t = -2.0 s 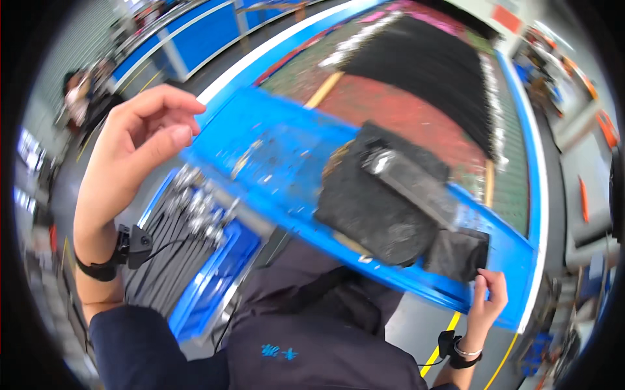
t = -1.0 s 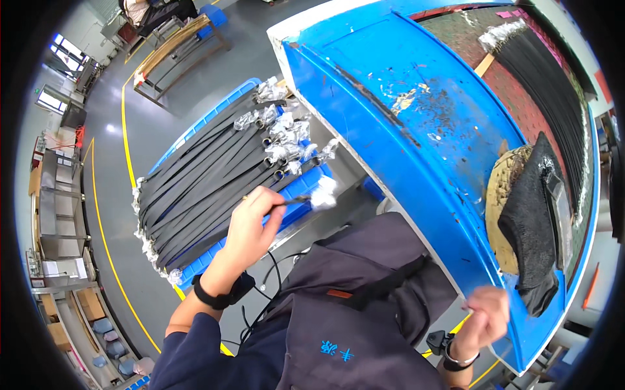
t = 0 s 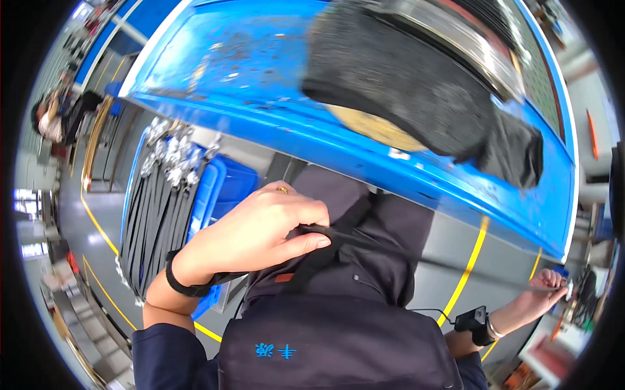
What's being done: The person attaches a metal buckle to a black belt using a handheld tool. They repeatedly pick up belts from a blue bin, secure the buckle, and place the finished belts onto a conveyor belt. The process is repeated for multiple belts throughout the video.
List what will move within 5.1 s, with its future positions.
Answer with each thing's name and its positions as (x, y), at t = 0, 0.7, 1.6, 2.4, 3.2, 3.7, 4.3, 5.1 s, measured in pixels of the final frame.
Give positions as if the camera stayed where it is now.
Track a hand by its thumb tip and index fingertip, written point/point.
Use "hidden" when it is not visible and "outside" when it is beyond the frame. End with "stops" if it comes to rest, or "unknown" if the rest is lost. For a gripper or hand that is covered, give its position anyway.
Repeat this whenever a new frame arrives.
black leather strap with metal rings: (366, 245) (444, 317) (376, 236) (366, 225) (481, 256) (473, 244) (382, 253) (459, 229)
clear box-shaped roller applicator tool: (459, 41) (459, 41) (459, 41) (459, 41) (450, 41) (562, 158) (469, 267) (465, 277)
left hand: (326, 245)/(318, 233) (423, 293)/(439, 287) (318, 262)/(316, 242) (299, 242)/(313, 229) (267, 239)/(275, 229) (284, 240)/(299, 223) (321, 265)/(334, 252) (315, 264)/(330, 252)
right hand: (565, 288)/(560, 285) (461, 290)/(452, 281) (399, 263)/(403, 252) (366, 259)/(376, 241) (499, 100)/(524, 68) (600, 229)/(591, 168) (530, 308)/(548, 226) (509, 340)/(553, 242)

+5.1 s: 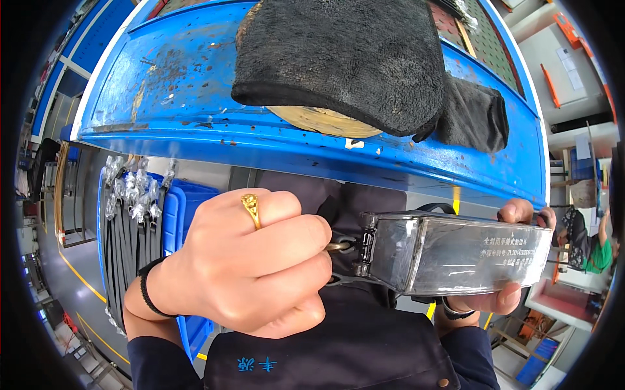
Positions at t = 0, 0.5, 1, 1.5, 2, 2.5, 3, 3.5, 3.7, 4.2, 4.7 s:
black leather strap with metal rings: (437, 208) (448, 209) (434, 210) (428, 238) (392, 271) (373, 327) (411, 268) (466, 207) (472, 209) (442, 236) (420, 254)
clear box-shaped roller applicator tool: (455, 253) (468, 257) (476, 250) (398, 10) (444, 42) stops
left hand: (292, 278)/(304, 263) (296, 282)/(289, 274) (290, 278)/(285, 264) (255, 276)/(253, 257) (272, 279)/(271, 270) (289, 289)/(285, 277) (277, 285)/(276, 276) (321, 272)/(317, 260) (330, 273)/(327, 261) (283, 264)/(297, 255) (262, 277)/(287, 265)
right hand: (519, 306)/(537, 196) (538, 274)/(536, 184) (555, 264)/(548, 178) (480, 23)/(461, 11) (463, 166)/(461, 145) (391, 354)/(358, 275) (466, 225)/(445, 152) (409, 326)/(405, 258) (372, 341)/(370, 278) (498, 188)/(496, 137) (397, 342)/(380, 281)

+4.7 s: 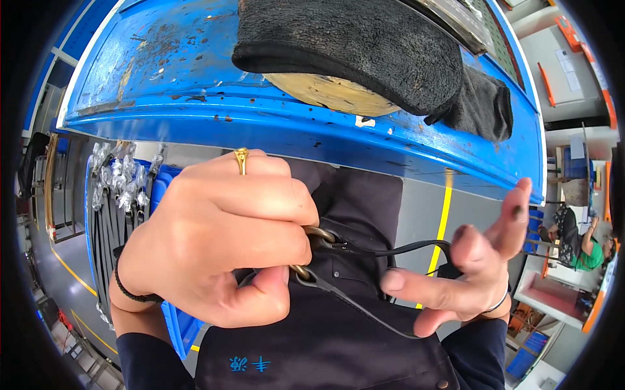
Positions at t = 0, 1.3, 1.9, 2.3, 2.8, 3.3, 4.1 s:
black leather strap with metal rings: (439, 245) (411, 313) (401, 320) (404, 316) (456, 238) (443, 246) (532, 240)
left hand: (260, 272)/(290, 259) (313, 280)/(296, 261) (298, 277)/(291, 267) (296, 282)/(287, 275) (294, 287)/(254, 275) (240, 272)/(230, 275) (187, 268)/(171, 237)
right hand: (409, 339)/(390, 274) (445, 332)/(387, 267) (415, 342)/(383, 271) (423, 339)/(386, 268) (488, 147)/(494, 114) (477, 134)/(481, 108) (490, 72)/(505, 29)

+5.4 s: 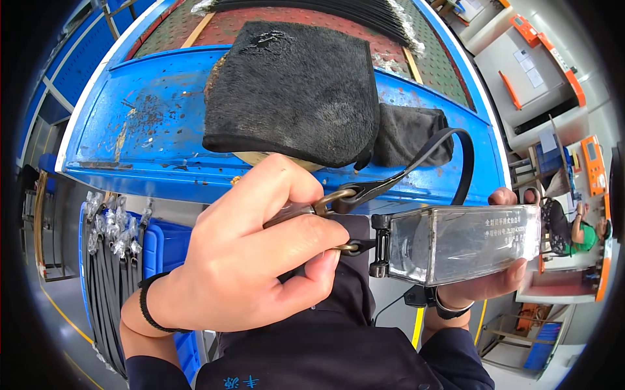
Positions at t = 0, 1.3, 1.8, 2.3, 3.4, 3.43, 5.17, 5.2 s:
black leather strap with metal rings: (461, 136) (470, 133) (474, 135) (187, 19) (472, 31) (477, 36) (469, 140) (473, 142)
clear box-shaped roller applicator tool: (457, 244) (456, 247) (461, 239) (530, 146) (353, 64) stops
left hand: (311, 255)/(336, 233) (298, 263)/(326, 243) (297, 261)/(323, 248) (105, 163)/(119, 154) (305, 244)/(309, 241) (315, 245)/(321, 243) (294, 292)/(291, 267) (294, 292)/(292, 267)
right hand: (529, 264)/(522, 183) (526, 255)/(518, 184) (532, 245)/(516, 180) (563, 190)/(547, 137) (401, 305)/(386, 258) (379, 320)/(369, 270) (403, 332)/(400, 275) (394, 333)/(393, 278)

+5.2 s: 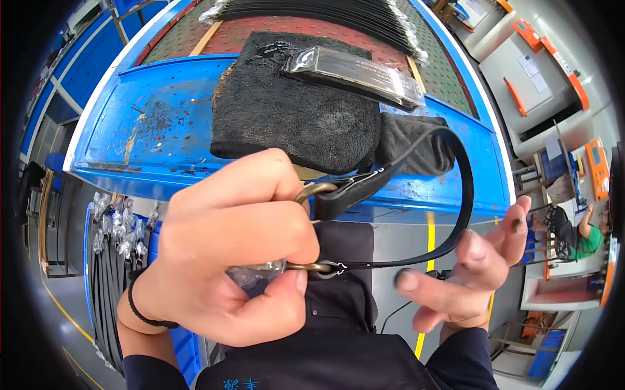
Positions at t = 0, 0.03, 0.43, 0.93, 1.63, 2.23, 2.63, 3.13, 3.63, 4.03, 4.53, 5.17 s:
black leather strap with metal rings: (457, 146) (461, 147) (442, 139) (427, 107) (435, 134) (430, 131) (475, 117) (528, 96) (424, 216) (395, 217) (347, 232) (352, 250)
left hand: (291, 290)/(288, 266) (290, 290)/(289, 267) (275, 294)/(276, 272) (262, 288)/(250, 272) (284, 291)/(282, 282) (285, 288)/(280, 278) (246, 278)/(223, 256) (223, 245)/(224, 229) (320, 237)/(340, 263) (279, 323)/(256, 260) (250, 265)/(257, 252) (220, 275)/(216, 266)
right hand: (398, 334)/(396, 278) (389, 335)/(389, 281) (489, 284)/(482, 239) (482, 180)/(474, 160) (392, 344)/(355, 279) (394, 326)/(357, 265) (529, 207)/(522, 160) (439, 179)/(436, 164) (401, 247)/(406, 223) (385, 254)/(389, 226) (344, 271)/(344, 241) (393, 115)/(406, 82)

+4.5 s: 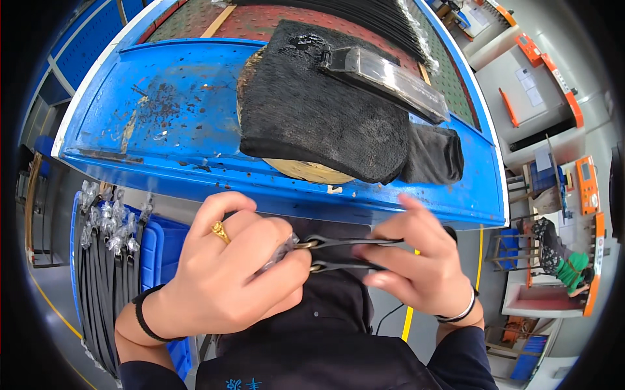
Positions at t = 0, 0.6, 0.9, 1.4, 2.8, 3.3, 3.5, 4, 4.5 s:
black leather strap with metal rings: (381, 242) (405, 264) (409, 263) (394, 235) (364, 278) (403, 255) (420, 250) (406, 265) (407, 241)
clear box-shaped roller applicator tool: (388, 81) (398, 87) (450, 119) (450, 259) (443, 272) (470, 249) (490, 153) (384, 79) (385, 84)
left hand: (275, 272)/(288, 260) (243, 284)/(244, 276) (275, 293)/(262, 288) (290, 287)/(300, 283) (308, 302)/(314, 303) (289, 296)/(289, 293) (267, 292)/(271, 286) (254, 291)/(257, 284) (281, 283)/(287, 278)
right hand: (371, 279)/(374, 249) (427, 128)/(438, 97) (520, 160)/(506, 127) (511, 268)/(501, 211) (504, 281)/(501, 212) (525, 263)/(517, 208) (542, 201)/(526, 155) (438, 103)/(433, 84) (413, 256)/(404, 224)

